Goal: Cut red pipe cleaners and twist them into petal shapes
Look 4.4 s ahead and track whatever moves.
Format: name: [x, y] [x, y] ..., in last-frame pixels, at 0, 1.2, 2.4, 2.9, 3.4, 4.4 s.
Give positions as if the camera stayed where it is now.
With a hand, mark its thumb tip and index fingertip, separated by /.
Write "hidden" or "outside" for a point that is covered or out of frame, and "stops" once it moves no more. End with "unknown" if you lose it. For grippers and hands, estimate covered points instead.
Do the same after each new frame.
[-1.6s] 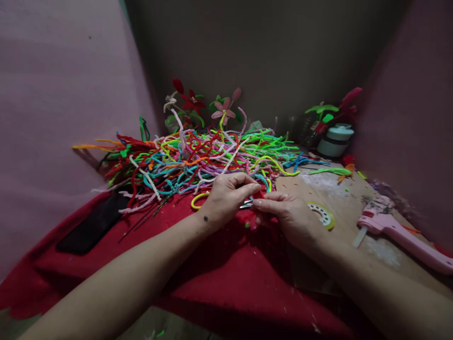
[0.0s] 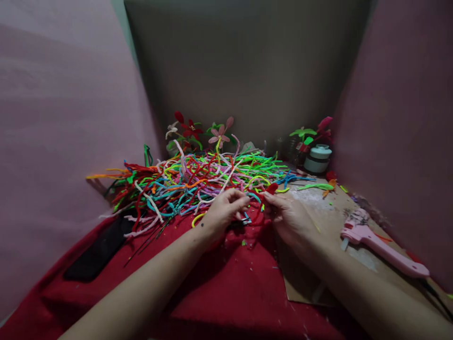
red pipe cleaner petal: [268, 192] [261, 195] [255, 202] [259, 204] [257, 202] [260, 199]
left hand: [248, 195]/[243, 201] [254, 200]/[249, 206] [249, 202]/[245, 207] [252, 205]/[248, 212] [250, 205]/[245, 209] [255, 204]/[253, 207]
right hand: [259, 195]/[264, 202] [252, 197]/[254, 199] [259, 190]/[262, 213] [261, 195]/[264, 207] [260, 198]/[255, 194] [255, 199]/[255, 208]

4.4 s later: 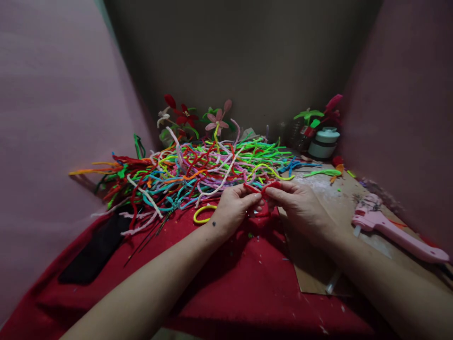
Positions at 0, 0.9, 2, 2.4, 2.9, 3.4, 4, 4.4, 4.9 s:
red pipe cleaner petal: [268, 189] [274, 191] [275, 192] [277, 190] [276, 194] [279, 189] stops
left hand: [262, 195]/[260, 198] [261, 199]/[260, 200] [263, 208]/[258, 210] [250, 182]/[258, 192] [264, 208]/[263, 222] [260, 207]/[255, 211] [260, 205]/[255, 215] [257, 206]/[254, 213] [268, 201]/[267, 212]
right hand: [263, 190]/[261, 199] [261, 196]/[265, 204] [261, 200]/[271, 205] [265, 199]/[269, 204] [263, 203]/[265, 210] [264, 192]/[274, 202] [265, 189]/[272, 198] [267, 187]/[273, 199] [268, 186]/[262, 192]

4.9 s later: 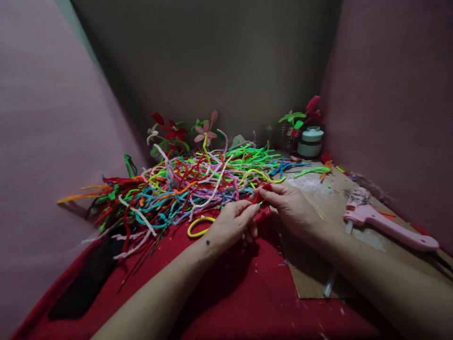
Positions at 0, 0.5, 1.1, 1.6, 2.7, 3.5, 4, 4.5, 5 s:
red pipe cleaner petal: [263, 191] [258, 196] [251, 186] [297, 186] [294, 183] stops
left hand: [257, 207]/[258, 218] [252, 206]/[259, 222] [252, 193]/[252, 204] [288, 178]/[285, 180] [195, 189]/[200, 189] [203, 181]/[206, 183] [216, 190]/[218, 188] [200, 186]/[202, 186] [165, 172]/[172, 162]
right hand: [255, 192]/[250, 198] [252, 194]/[245, 198] [243, 248]/[237, 248] [238, 250]/[254, 258] [236, 248]/[252, 261] [236, 247]/[252, 262] [236, 245]/[252, 258] [237, 249]/[252, 261] [238, 250]/[252, 261]

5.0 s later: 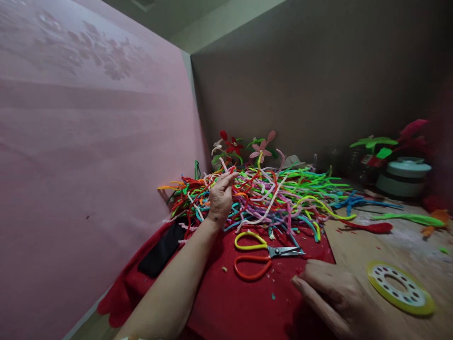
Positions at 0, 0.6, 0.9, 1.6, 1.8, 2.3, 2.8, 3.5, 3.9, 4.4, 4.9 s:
long red pipe cleaner: [234, 184] [300, 225] [321, 231] [321, 222] [317, 222] [364, 210] [346, 221] [342, 234] [338, 234] [340, 232] [339, 227]
left hand: [228, 181]/[234, 174] [277, 229]/[287, 233] [287, 239]/[305, 230] [276, 228]/[282, 226] [278, 228]/[281, 227] [261, 213]/[263, 219] [226, 186]/[222, 174] [314, 260]/[311, 260] [315, 259]/[307, 254] [315, 267]/[302, 265] [287, 245]/[283, 250]
right hand: [294, 283]/[311, 305] [308, 231]/[301, 235] [323, 223]/[325, 228] unknown

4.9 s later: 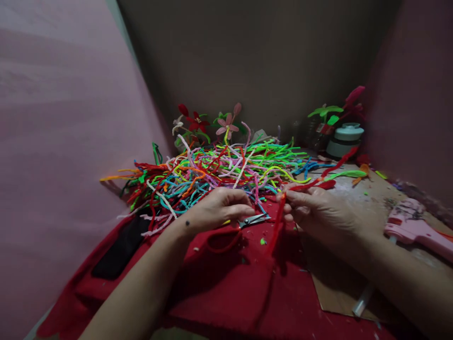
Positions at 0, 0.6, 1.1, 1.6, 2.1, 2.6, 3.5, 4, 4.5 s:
long red pipe cleaner: [294, 190] [290, 191] [294, 189] [293, 191] [290, 194] [287, 198] [289, 201] [292, 210] [291, 209]
scissors with red and yellow handles: [241, 225] [241, 227] [245, 196] [252, 211] [255, 211] [257, 212] [246, 191] [250, 196] [252, 200]
left hand: [250, 215]/[248, 220] [227, 230]/[231, 223] [240, 215]/[246, 208] [237, 218]/[254, 204] [240, 217]/[251, 206] [239, 217]/[251, 208] [261, 212]/[258, 199] [267, 220]/[261, 201] [266, 217]/[262, 200]
right hand: [280, 194]/[281, 199] [279, 198]/[279, 195] [282, 195]/[282, 189] [283, 200]/[284, 194] [281, 202]/[284, 195] [280, 207]/[281, 201] [277, 210]/[279, 205] [265, 217]/[264, 214] [264, 216]/[267, 220]

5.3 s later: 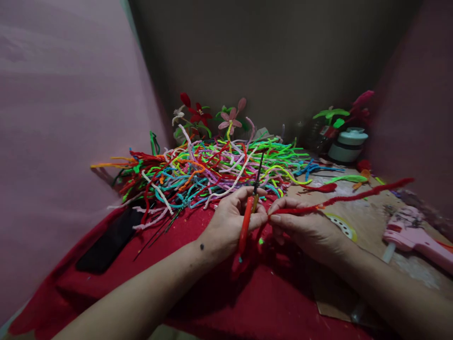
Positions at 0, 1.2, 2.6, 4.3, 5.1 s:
long red pipe cleaner: [296, 211] [244, 237] [285, 195] [288, 191] [286, 195]
scissors with red and yellow handles: [255, 194] [256, 194] [258, 209] [263, 217] [263, 217]
left hand: [271, 216]/[263, 197] [269, 216]/[266, 203] [244, 225]/[250, 214] [250, 231]/[256, 226] [239, 224]/[249, 217]
right hand: [267, 217]/[268, 216] [272, 202]/[268, 205] [284, 193]/[286, 195] [283, 204]/[291, 204] [284, 209]/[291, 207]

